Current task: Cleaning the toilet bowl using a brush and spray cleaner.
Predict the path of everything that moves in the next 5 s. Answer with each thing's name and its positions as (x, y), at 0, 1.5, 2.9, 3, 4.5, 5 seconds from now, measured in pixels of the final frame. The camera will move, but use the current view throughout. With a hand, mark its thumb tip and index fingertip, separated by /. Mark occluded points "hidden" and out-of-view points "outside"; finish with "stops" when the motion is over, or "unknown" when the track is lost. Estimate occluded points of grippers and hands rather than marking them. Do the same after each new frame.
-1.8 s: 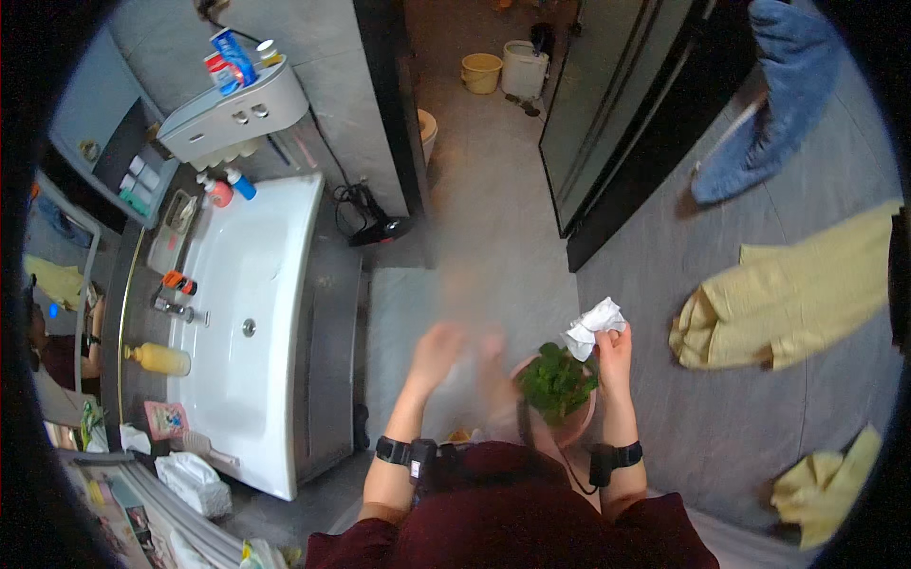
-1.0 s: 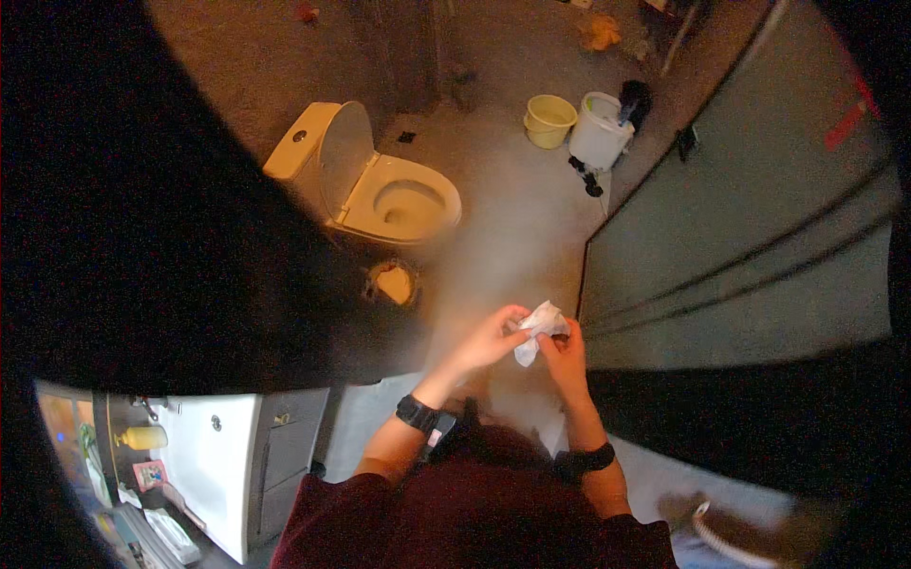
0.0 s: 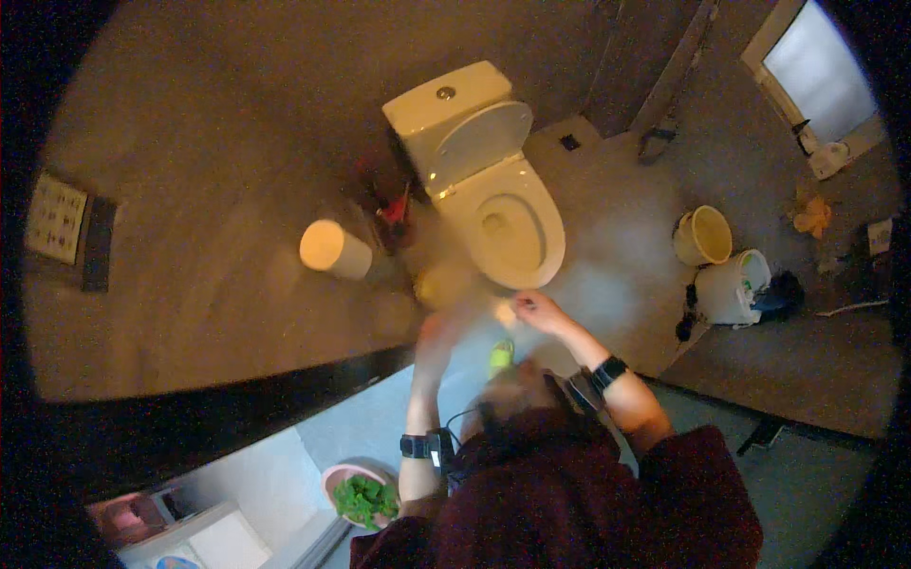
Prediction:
left hand: (448, 320)/(447, 310) (452, 303)/(451, 302) (407, 398)/(410, 399) (411, 397)/(415, 399) (416, 285)/(421, 283) (459, 340)/(460, 336)
right hand: (510, 305)/(512, 297) (529, 311)/(529, 299) (507, 360)/(507, 354) (512, 357)/(512, 352) (611, 229)/(610, 217) (548, 281)/(551, 268)

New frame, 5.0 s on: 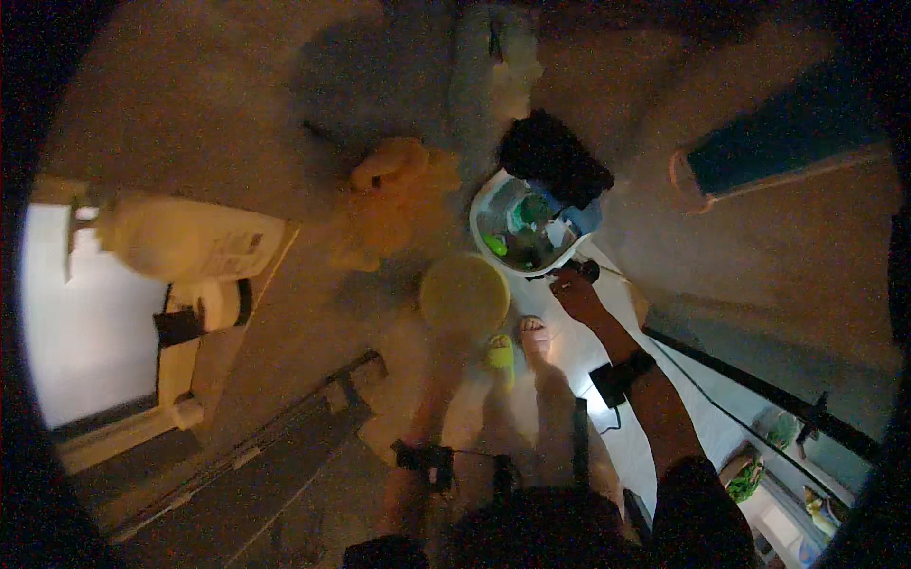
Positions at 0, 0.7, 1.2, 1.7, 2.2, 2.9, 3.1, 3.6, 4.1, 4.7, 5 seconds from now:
spray bottle with green trigger head: (495, 245) (477, 181) (523, 268) (496, 398) (331, 373) (346, 359) (350, 369) (426, 320) (463, 409) (482, 477) (492, 503)
left hand: (460, 340)/(461, 337) (476, 353)/(474, 348) (500, 362)/(494, 350) (517, 391)/(513, 369) (341, 361)/(331, 353) (363, 351)/(356, 348) (366, 357)/(360, 355) (444, 322)/(441, 316) (478, 417)/(475, 402) (491, 441)/(490, 431) (499, 450)/(497, 441)
right hand: (549, 283)/(552, 269) (475, 188)/(475, 168) (517, 289)/(523, 242) (531, 416)/(522, 380) outside (754, 551)/(749, 559) (746, 501)/(742, 512) outside (510, 266)/(504, 258) (486, 239)/(494, 225) (525, 202)/(532, 191)

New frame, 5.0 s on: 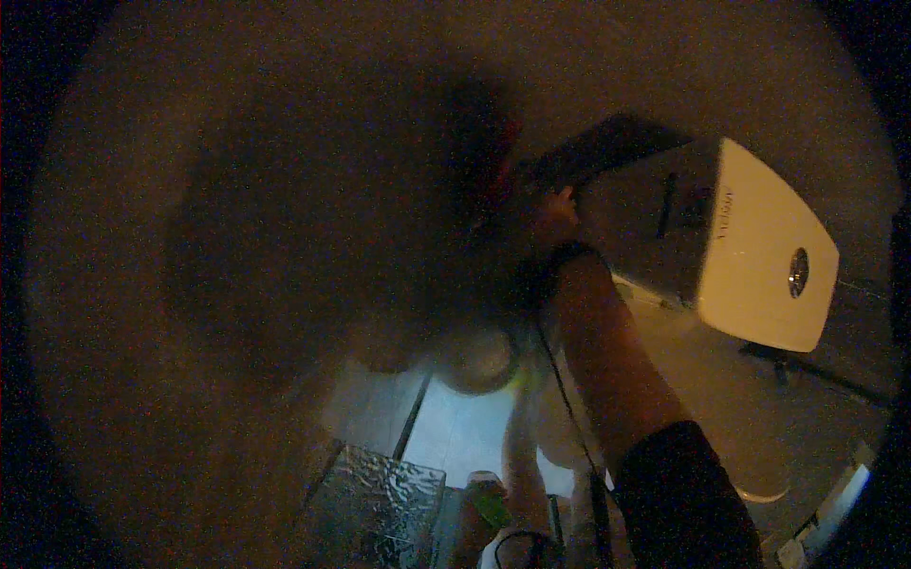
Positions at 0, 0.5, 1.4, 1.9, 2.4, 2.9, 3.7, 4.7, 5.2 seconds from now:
spray bottle with green trigger head: (490, 502) (500, 508) (491, 481) (476, 523) outside outside (232, 470) (159, 368) (150, 266)
toilet brush with pink flower guard: hidden hidden (523, 218) (514, 431) (455, 542) (353, 541) (236, 425) (135, 280) (163, 190)
left hand: (496, 450)/(494, 441) (500, 464)/(495, 456) (506, 475)/(498, 469) (492, 515)/(483, 505) outside outside/(342, 555) (233, 459)/(220, 445) (158, 357)/(158, 357) (152, 261)/(151, 261)
right hand: (521, 203)/(528, 192) (589, 185)/(591, 177) (493, 225)/(511, 194) (537, 451)/(528, 426) (503, 543)/(475, 545) (389, 553)/(360, 546) (232, 429)/(252, 445) (132, 296)/(135, 293) (163, 201)/(167, 203)

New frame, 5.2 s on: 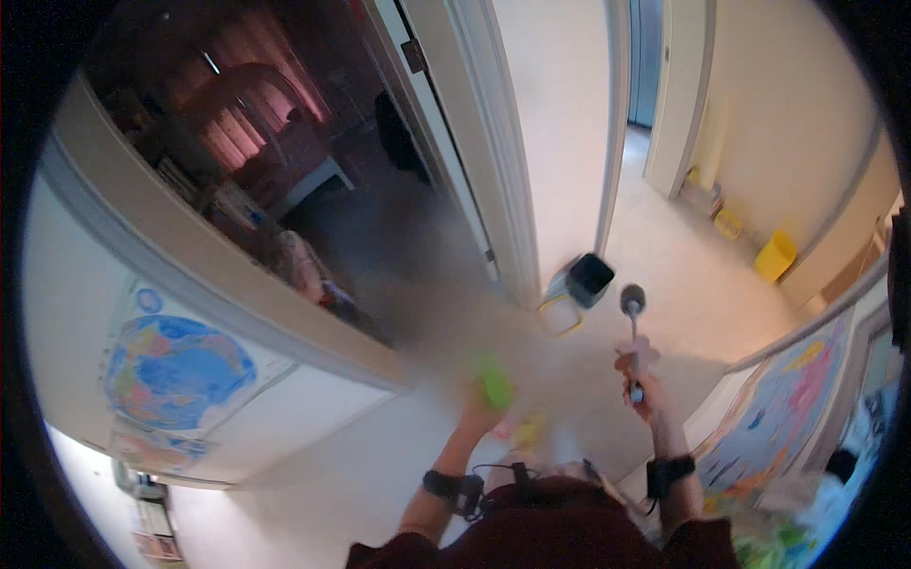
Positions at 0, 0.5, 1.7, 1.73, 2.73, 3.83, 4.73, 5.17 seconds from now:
spray bottle with green trigger head: (494, 385) (604, 309) (632, 103) (629, 102) (613, 28) (665, 13) (724, 29) (747, 40)
toilet brush with pink flower guard: (635, 349) (721, 359) (661, 119) (657, 116) (650, 35) hidden (743, 45) (772, 63)
black-framed frosted glass door: (643, 64) (643, 64) (643, 64) (643, 64) (643, 64) (672, 11) (677, 27) (677, 27)
left hand: (512, 389)/(502, 380) (619, 322)/(606, 310) (642, 107)/(635, 102) (637, 105)/(630, 100) (618, 29)/(615, 28) (667, 14)/(668, 16) (726, 30)/(726, 30) (749, 42)/(750, 42)
right hand: (630, 364)/(626, 367) (701, 382)/(700, 382) (669, 123)/(665, 127) (665, 117)/(661, 122) (654, 29)/(656, 31) (676, 17)/(687, 19) (745, 43)/(747, 45) (776, 63)/(778, 67)

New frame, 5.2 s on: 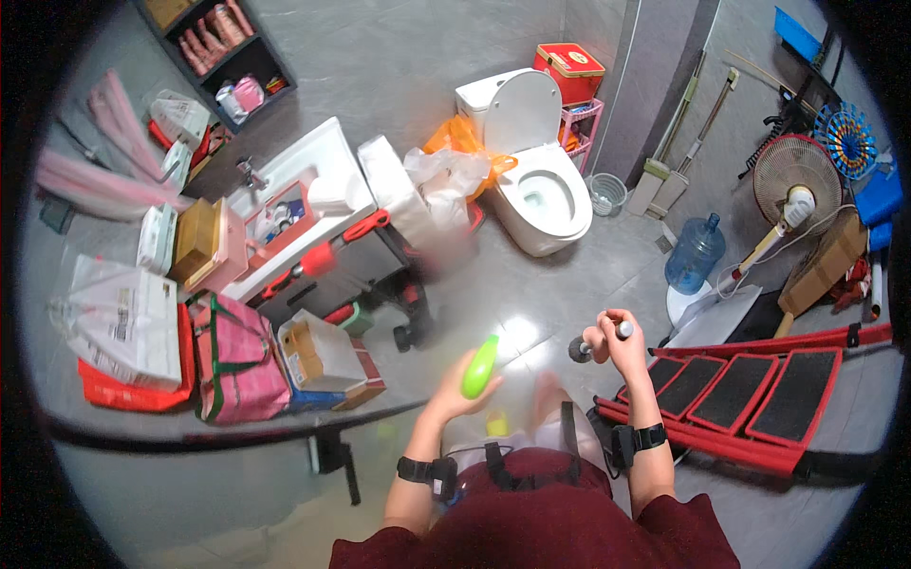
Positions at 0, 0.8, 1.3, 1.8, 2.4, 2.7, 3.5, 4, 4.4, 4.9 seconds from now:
spray bottle with green trigger head: (481, 370) (506, 182) (516, 165) (551, 168) (554, 154) (522, 154) (458, 150) (441, 196) (448, 208) (444, 188)
toilet brush with pink flower guard: (598, 341) (601, 169) (587, 148) (585, 156) (574, 124) (524, 125) (441, 146) (414, 200) (421, 218) (421, 193)
white plastic bag: (448, 182) (448, 182) (448, 182) (448, 182) (448, 182) (448, 182) (448, 182) (443, 203) (451, 221) (444, 193)
left hand: (500, 375)/(487, 359) (515, 186)/(509, 180) (523, 167)/(516, 163) (558, 170)/(552, 165) (564, 154)/(557, 149) (530, 155)/(522, 144) (464, 147)/(462, 142) (445, 196)/(430, 192) (452, 207)/(443, 210) (452, 188)/(438, 187)
right hand: (601, 316)/(606, 311) (605, 175)/(607, 175) (594, 153)/(594, 149) (587, 164)/(590, 160) (576, 122)/(580, 123) (529, 120)/(531, 123) (454, 126)/(454, 131) (450, 212)/(450, 213) (457, 243)/(454, 246) (469, 197)/(471, 197)

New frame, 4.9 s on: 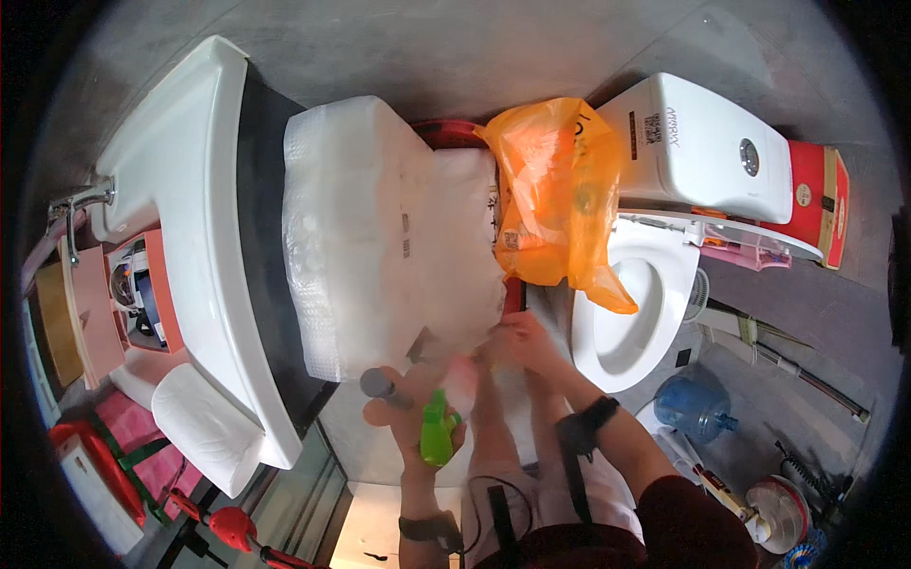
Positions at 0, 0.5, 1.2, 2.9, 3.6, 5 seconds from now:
spray bottle with green trigger head: (447, 413) (450, 421) (429, 439) (414, 449) (420, 507) outside
toilet brush with pink flower guard: (397, 393) (403, 402) (382, 422) (378, 426) (391, 492) outside
orange plastic bag: (558, 195) (556, 180) (481, 239) (468, 273) (471, 324) (495, 552)
white plastic bag: (463, 256) (468, 344) (468, 344) (468, 344) (467, 379) hidden
large white pack of toilet paper: (353, 235) (353, 235) (353, 235) (353, 235) (388, 330) (452, 517)
red shopping basket with handle: (455, 137) (455, 137) (455, 137) (455, 137) (446, 357) hidden
left hand: (462, 426)/(438, 396) (459, 432)/(442, 402) (443, 450)/(421, 421) (419, 442)/(397, 420) (428, 503)/(406, 490) outside
right hand: (497, 335)/(503, 317) (566, 228)/(568, 216) (480, 300)/(473, 284) (453, 389)/(451, 368) (462, 415)/(457, 393) (470, 541)/(425, 545)

